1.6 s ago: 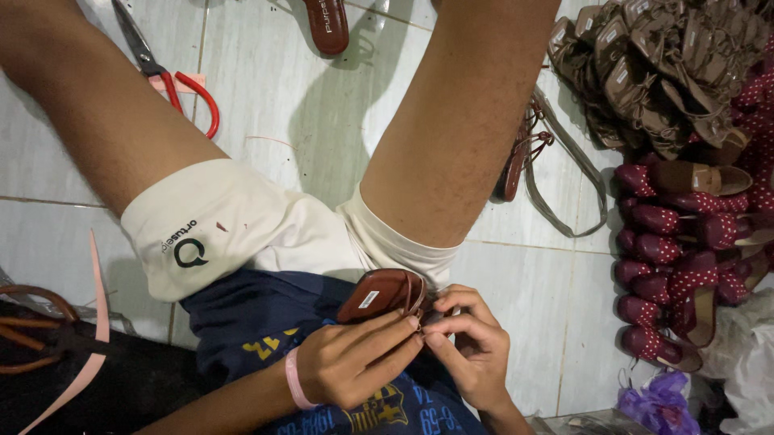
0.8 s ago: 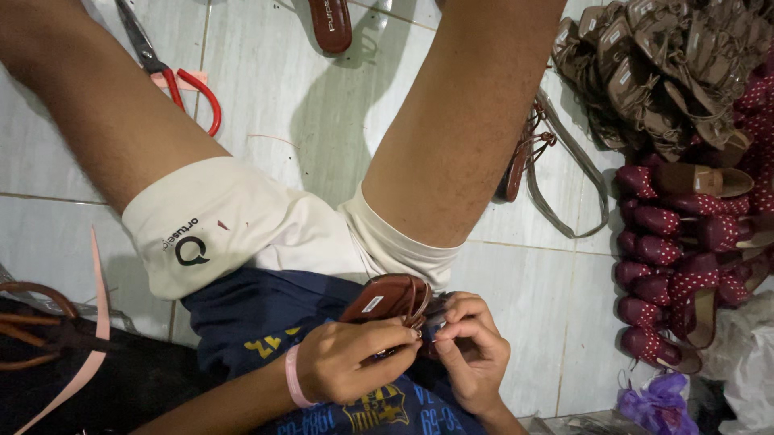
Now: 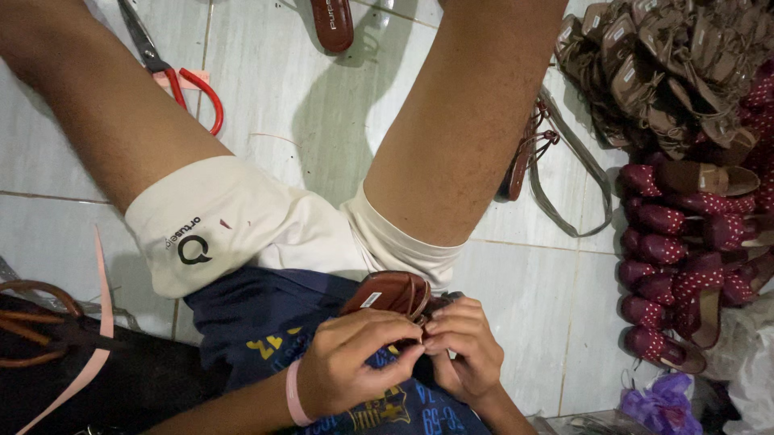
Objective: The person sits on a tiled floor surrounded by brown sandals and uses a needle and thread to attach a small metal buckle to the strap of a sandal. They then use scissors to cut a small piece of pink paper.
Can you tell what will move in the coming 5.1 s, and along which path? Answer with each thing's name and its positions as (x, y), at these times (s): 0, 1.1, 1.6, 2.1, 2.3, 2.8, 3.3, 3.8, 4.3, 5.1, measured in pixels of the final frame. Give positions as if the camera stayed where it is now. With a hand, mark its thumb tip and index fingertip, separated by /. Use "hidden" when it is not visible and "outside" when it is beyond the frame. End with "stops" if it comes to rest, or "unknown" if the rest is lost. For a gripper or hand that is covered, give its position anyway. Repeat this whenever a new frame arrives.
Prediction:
small gold metal buckle: (422, 338) (410, 280) (412, 280) (404, 285) (404, 286) (406, 284) (404, 285) (400, 298) (408, 325) (405, 353)
left hand: (417, 349)/(413, 329) (398, 285)/(413, 264) (398, 293)/(411, 258) (395, 290)/(395, 251) (393, 290)/(391, 257) (397, 304)/(395, 256) (388, 296)/(393, 255) (388, 299)/(391, 261) (395, 320)/(401, 283) (398, 366)/(399, 327)
right hand: (422, 334)/(434, 340) (417, 277)/(418, 273) (422, 273)/(427, 272) (414, 274)/(419, 275) (416, 272)/(419, 277) (419, 274)/(419, 271) (414, 285)/(420, 283) (410, 295)/(415, 296) (411, 334)/(423, 334) (404, 373)/(414, 370)

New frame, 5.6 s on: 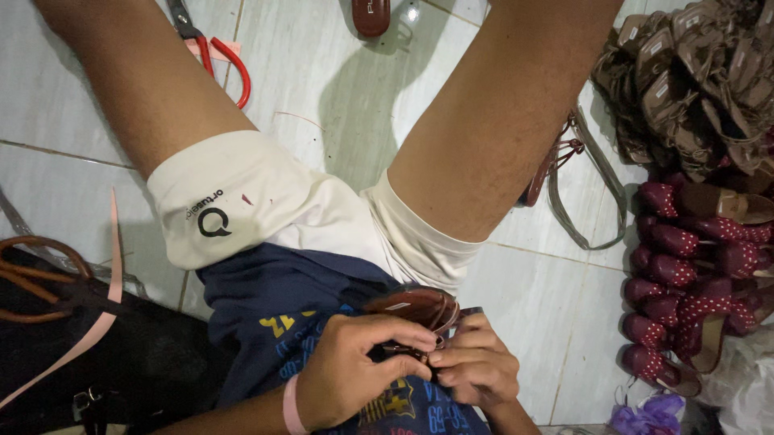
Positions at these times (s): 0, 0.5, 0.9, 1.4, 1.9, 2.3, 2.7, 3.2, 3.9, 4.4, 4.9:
left hand: (425, 370)/(429, 336) (410, 362)/(431, 338) (413, 370)/(431, 342) (409, 363)/(427, 331) (422, 360)/(429, 320) (422, 360)/(430, 323) (425, 362)/(430, 323) (420, 360)/(427, 323) (424, 355)/(425, 324) (426, 358)/(426, 315) (421, 355)/(425, 316)
right hand: (440, 378)/(448, 374) (442, 360)/(451, 357) (431, 364)/(451, 358) (438, 366)/(449, 362) (436, 350)/(437, 347) (438, 351)/(440, 347) (436, 351)/(442, 349) (442, 353)/(441, 350) (437, 345)/(439, 346) (431, 351)/(438, 348) (432, 351)/(437, 342)

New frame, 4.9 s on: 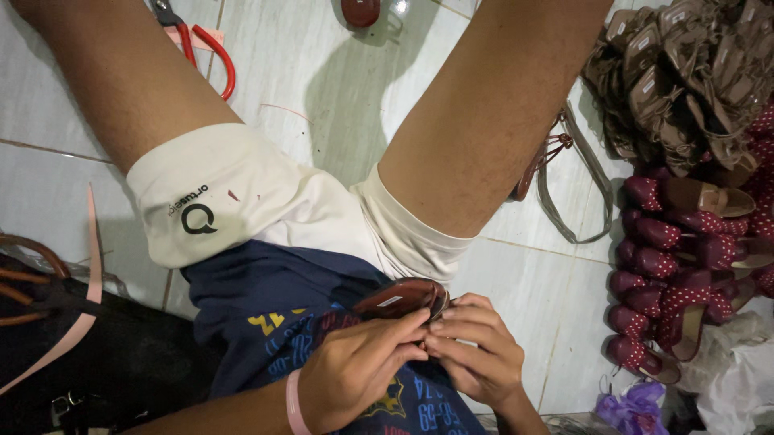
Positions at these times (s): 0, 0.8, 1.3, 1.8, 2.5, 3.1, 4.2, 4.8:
right hand: (425, 345)/(431, 336) (432, 339)/(441, 340) (435, 334)/(441, 341) (436, 332)/(441, 337) (431, 333)/(443, 335) (433, 341)/(440, 338) (429, 344)/(434, 343) (429, 332)/(443, 333)

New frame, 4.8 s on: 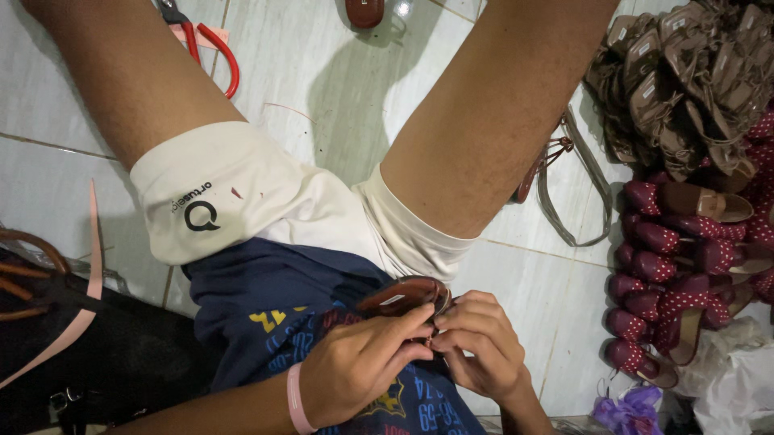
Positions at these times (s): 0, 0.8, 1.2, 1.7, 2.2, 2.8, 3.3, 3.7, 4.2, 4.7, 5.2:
brown strappy sandal: (409, 304) (411, 298) (413, 288) (419, 287) (425, 285) (472, 204) (427, 276) (419, 241) stops
small gold metal buckle: hidden (429, 319) (418, 275) (420, 269) (432, 243) hidden hidden hidden (403, 104) hidden hidden
left hand: (422, 352)/(425, 304) (416, 319)/(425, 295) (409, 287)/(410, 250) (410, 283)/(411, 268) (412, 276)/(409, 264) (440, 184)/(437, 154) (425, 240)/(418, 229) (392, 124)/(389, 115) (392, 103)/(394, 111) (373, 97)/(376, 106) (379, 83)/(384, 84)
right hand: (430, 331)/(443, 332) (427, 321)/(438, 311) (426, 279)/(426, 268) (431, 268)/(426, 263) (436, 249)/(435, 239) (488, 174)/(487, 166) (505, 47)/(496, 47) (412, 122)/(405, 119) (415, 104)/(405, 78) (449, 18)/(448, 15) (442, 15)/(445, 16)

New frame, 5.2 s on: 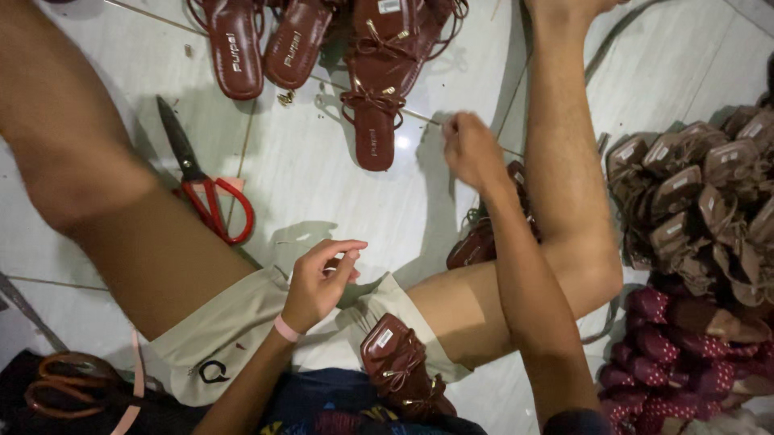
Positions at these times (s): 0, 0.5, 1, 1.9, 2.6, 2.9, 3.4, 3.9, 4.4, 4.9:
brown strappy sandal: (404, 372) (402, 382) (404, 400) (392, 397) (393, 390) (396, 390) (401, 403) stops
left hand: (356, 256)/(364, 247) (402, 349)/(396, 344) (393, 375)/(391, 372) (374, 391)/(382, 380) (330, 349)/(330, 339) (367, 369)/(369, 357) (398, 383)/(392, 380) (389, 399)/(395, 385) (381, 393)/(391, 378) (391, 399)/(388, 389)
right hand: (446, 129)/(451, 125) (416, 349)/(411, 352) (410, 368)/(404, 369) (398, 380)/(399, 374) (377, 269)/(374, 265) (382, 273)/(379, 265) (411, 384)/(419, 356) (404, 391)/(415, 370) (401, 392)/(405, 347) (402, 395)/(399, 351)

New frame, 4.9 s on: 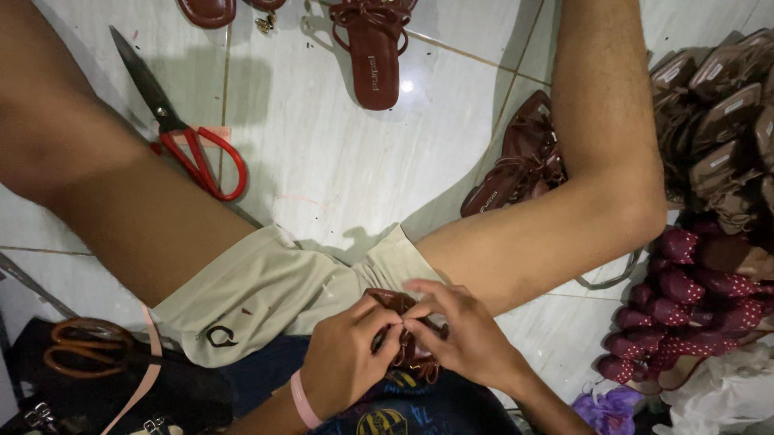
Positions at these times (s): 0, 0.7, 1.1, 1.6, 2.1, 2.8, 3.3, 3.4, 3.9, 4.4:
brown strappy sandal: (409, 338) (406, 337) (424, 358) (447, 403) (446, 412) (431, 425) outside outside outside outside
left hand: (398, 332)/(394, 322) (398, 338)/(400, 329) (393, 362)/(391, 355) (395, 394)/(391, 389) (387, 384)/(394, 364) (381, 389)/(389, 373) (384, 426)/(395, 419) outside/(398, 427) outside/(394, 434) outside/(383, 429)
right hand: (409, 329)/(406, 286) (401, 330)/(403, 317) (400, 343)/(408, 342) (397, 368)/(410, 372) (406, 388)/(414, 392) (402, 407)/(408, 400) (400, 405)/(408, 399) (399, 402)/(408, 396) (398, 413)/(406, 407) (386, 396)/(393, 390)

